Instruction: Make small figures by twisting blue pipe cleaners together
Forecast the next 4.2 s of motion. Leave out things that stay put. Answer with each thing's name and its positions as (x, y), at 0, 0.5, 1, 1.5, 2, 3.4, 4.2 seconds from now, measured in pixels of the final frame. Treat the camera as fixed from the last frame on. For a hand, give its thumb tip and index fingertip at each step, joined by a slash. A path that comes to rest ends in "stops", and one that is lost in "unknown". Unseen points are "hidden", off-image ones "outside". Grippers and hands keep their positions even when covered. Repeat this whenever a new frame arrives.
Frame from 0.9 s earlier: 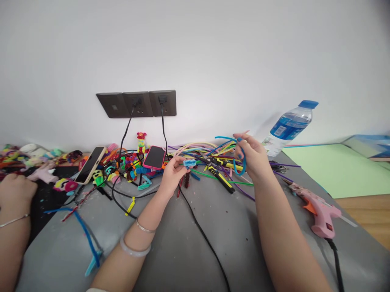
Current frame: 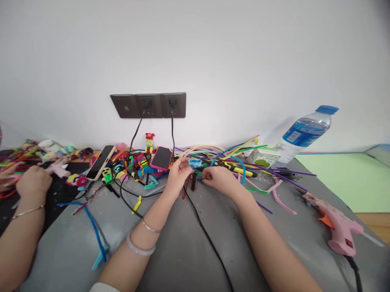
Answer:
short blue pipe cleaner piece: (200, 178) (213, 159) (212, 158) (206, 161) (203, 162) (203, 163) (205, 187)
right hand: (205, 180)/(204, 182) (214, 161)/(214, 162) (212, 159)/(212, 160) (208, 161)/(207, 163) (204, 163)/(205, 164) (206, 163)/(206, 164) (210, 185)/(208, 188)

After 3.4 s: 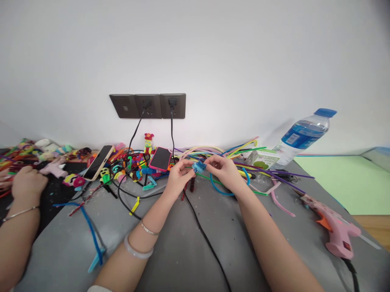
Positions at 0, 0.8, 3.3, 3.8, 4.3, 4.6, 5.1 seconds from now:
short blue pipe cleaner piece: (202, 165) (204, 189) (201, 186) stops
pink hot glue gun: (334, 223) (334, 223) hidden (245, 163) (235, 175) stops
right hand: (205, 165)/(205, 166) (208, 187)/(207, 189) unknown

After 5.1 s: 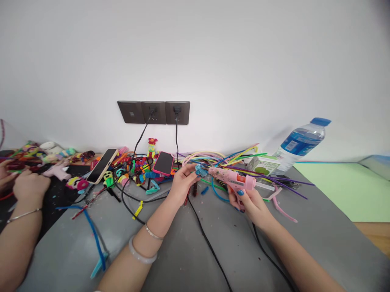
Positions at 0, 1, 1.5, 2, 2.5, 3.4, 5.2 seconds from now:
light blue pipe cleaner figure: (201, 170) (199, 168) (197, 168) (196, 166) (206, 176) (208, 176) (203, 174)
pink hot glue gun: (236, 180) (236, 180) (236, 179) (252, 174) (256, 174) (245, 179) (314, 191)
left hand: (200, 171)/(198, 166) (197, 169)/(193, 164) (196, 168)/(191, 163) (193, 168)/(190, 162) (204, 175)/(202, 171) (206, 176)/(202, 173) (203, 174)/(198, 171)
right hand: (235, 188)/(233, 203) (235, 188)/(237, 206) (235, 188)/(234, 204) (257, 183)/(249, 205) (262, 183)/(253, 207) (249, 187)/(247, 210) (318, 199)/(301, 222)

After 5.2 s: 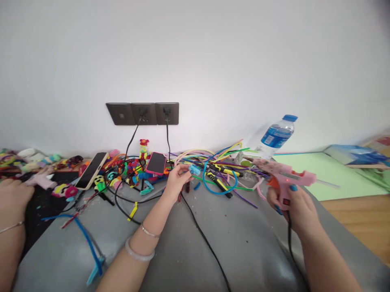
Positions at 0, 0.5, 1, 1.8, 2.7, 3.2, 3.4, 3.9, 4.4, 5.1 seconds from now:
short blue pipe cleaner piece: (197, 187) (197, 187) (197, 187) (197, 187) (204, 165) (199, 169) (199, 169) (198, 170) (197, 168) hidden
pink hot glue gun: (285, 177) (304, 191) (322, 204) (289, 208) stops

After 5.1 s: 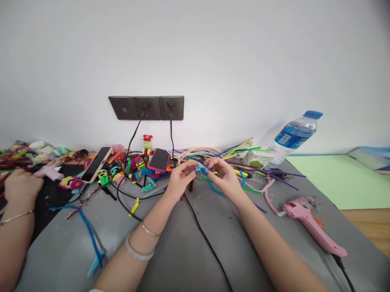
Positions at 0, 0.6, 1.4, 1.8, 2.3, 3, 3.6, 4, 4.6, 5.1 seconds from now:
right hand: (205, 170)/(209, 169) (205, 170)/(210, 170) (205, 170)/(210, 171) (205, 170)/(209, 171) (211, 165)/(209, 164) (206, 170)/(207, 167) stops

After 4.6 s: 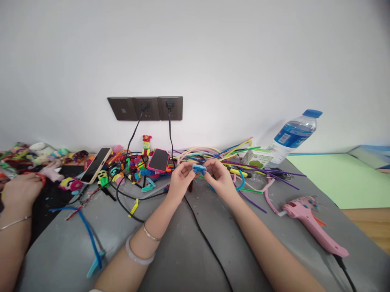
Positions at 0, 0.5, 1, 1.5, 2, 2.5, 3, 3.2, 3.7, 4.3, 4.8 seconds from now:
right hand: (202, 172)/(204, 168) (203, 171)/(205, 169) (203, 172)/(205, 168) (203, 170)/(204, 167) (203, 170)/(205, 167) (203, 169)/(205, 167) (201, 173)/(202, 163) (209, 165)/(207, 165) (216, 159)/(208, 158) (206, 168)/(201, 164) (205, 167)/(202, 166)

